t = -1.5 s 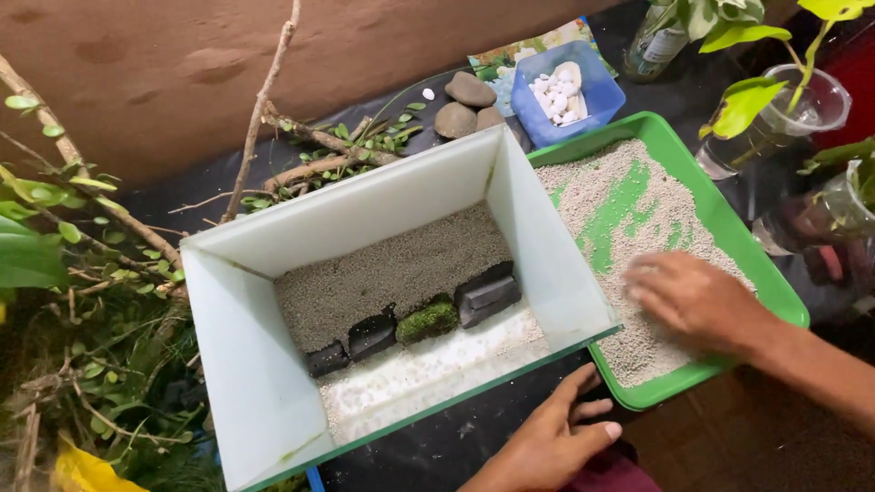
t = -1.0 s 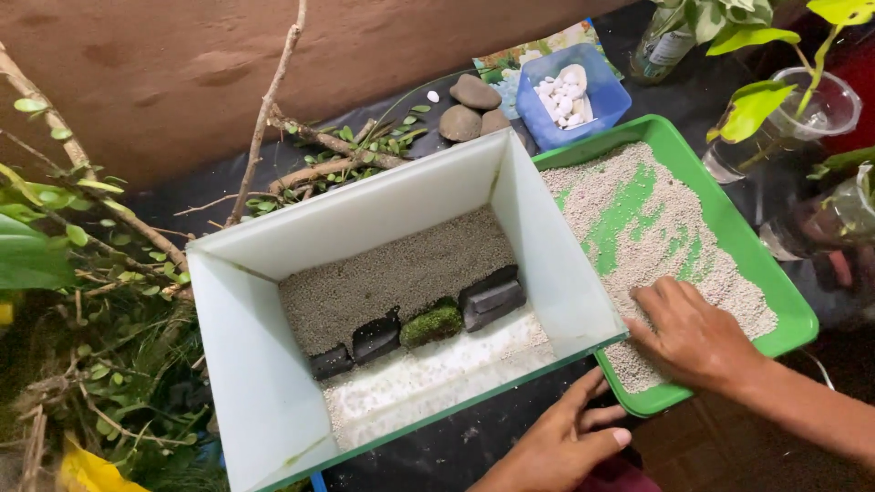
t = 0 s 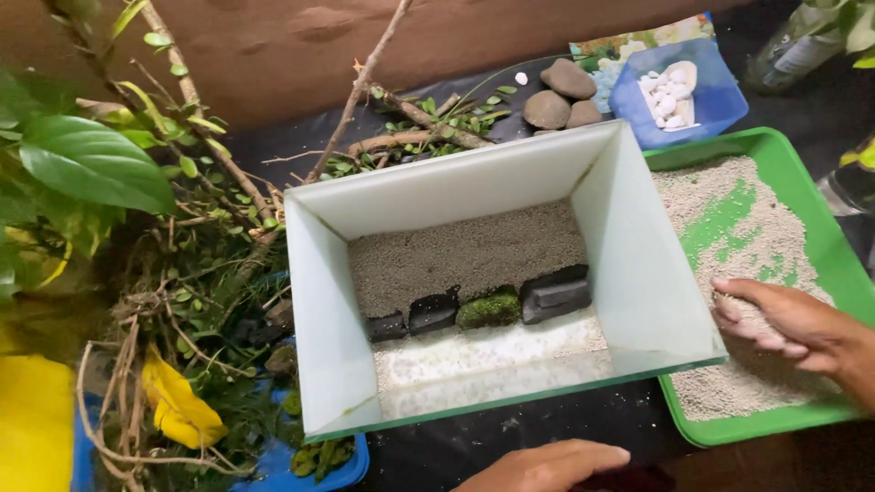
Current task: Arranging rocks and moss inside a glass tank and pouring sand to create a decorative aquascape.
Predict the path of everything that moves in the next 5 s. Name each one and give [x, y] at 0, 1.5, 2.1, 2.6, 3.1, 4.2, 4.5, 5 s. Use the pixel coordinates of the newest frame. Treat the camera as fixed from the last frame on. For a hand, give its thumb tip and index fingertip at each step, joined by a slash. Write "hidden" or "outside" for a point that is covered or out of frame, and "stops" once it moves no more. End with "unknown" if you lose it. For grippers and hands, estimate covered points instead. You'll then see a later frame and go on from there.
handful of coarse beige sand: [745, 317] [375, 266] hidden hidden hidden hidden hidden hidden
left hand: outside/[626, 455] [341, 446]/[347, 422] [356, 443]/[353, 420] [348, 447]/[354, 420] [348, 447]/[353, 417] [361, 445]/[361, 409] stops
right hand: [713, 286]/[733, 320] [361, 272]/[400, 286] [386, 249]/[404, 261] [389, 262]/[404, 272] [389, 288]/[412, 295] [392, 282]/[416, 293] [399, 263]/[421, 280] [418, 252]/[443, 268]

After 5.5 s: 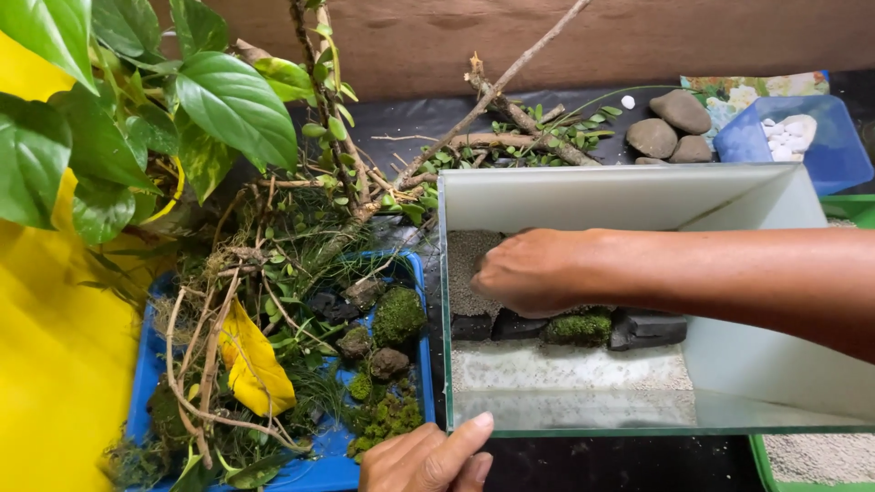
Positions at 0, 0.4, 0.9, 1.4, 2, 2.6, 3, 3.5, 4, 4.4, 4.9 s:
handful of coarse beige sand: hidden hidden hidden hidden hidden hidden hidden hidden hidden [823, 382] outside
left hand: [483, 447]/[483, 406] [483, 449]/[484, 409] [547, 475]/[554, 434] outside outside/[779, 477] outside/[766, 473] outside/[766, 477] outside/[765, 479] outside/[760, 485] outside outside
right hand: [501, 289]/[504, 299] [482, 279]/[506, 285] [827, 176]/[803, 170] [815, 263]/[801, 256] [737, 240]/[730, 228] [714, 264]/[721, 265] [742, 361]/[744, 353] [737, 401]/[741, 385] [756, 377]/[768, 413] [779, 346]/[827, 384] outside

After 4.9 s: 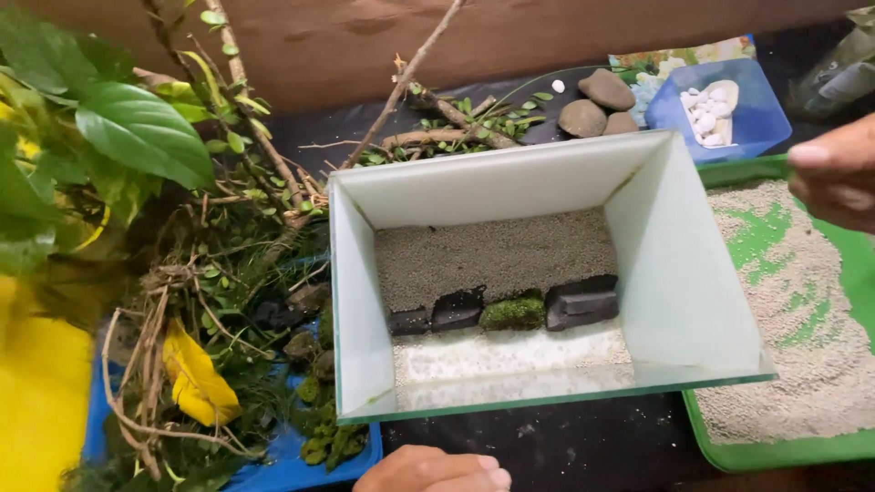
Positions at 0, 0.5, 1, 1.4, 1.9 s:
handful of coarse beige sand: [829, 189] [418, 247] [407, 255] hidden hidden
left hand: outside/[518, 482] outside/[432, 480] [383, 488]/[410, 472] [410, 481]/[446, 465] [397, 483]/[419, 467]
right hand: [783, 158]/[865, 197] [395, 242]/[449, 251] [406, 259]/[428, 268] [422, 275]/[450, 286] [412, 263]/[445, 279]

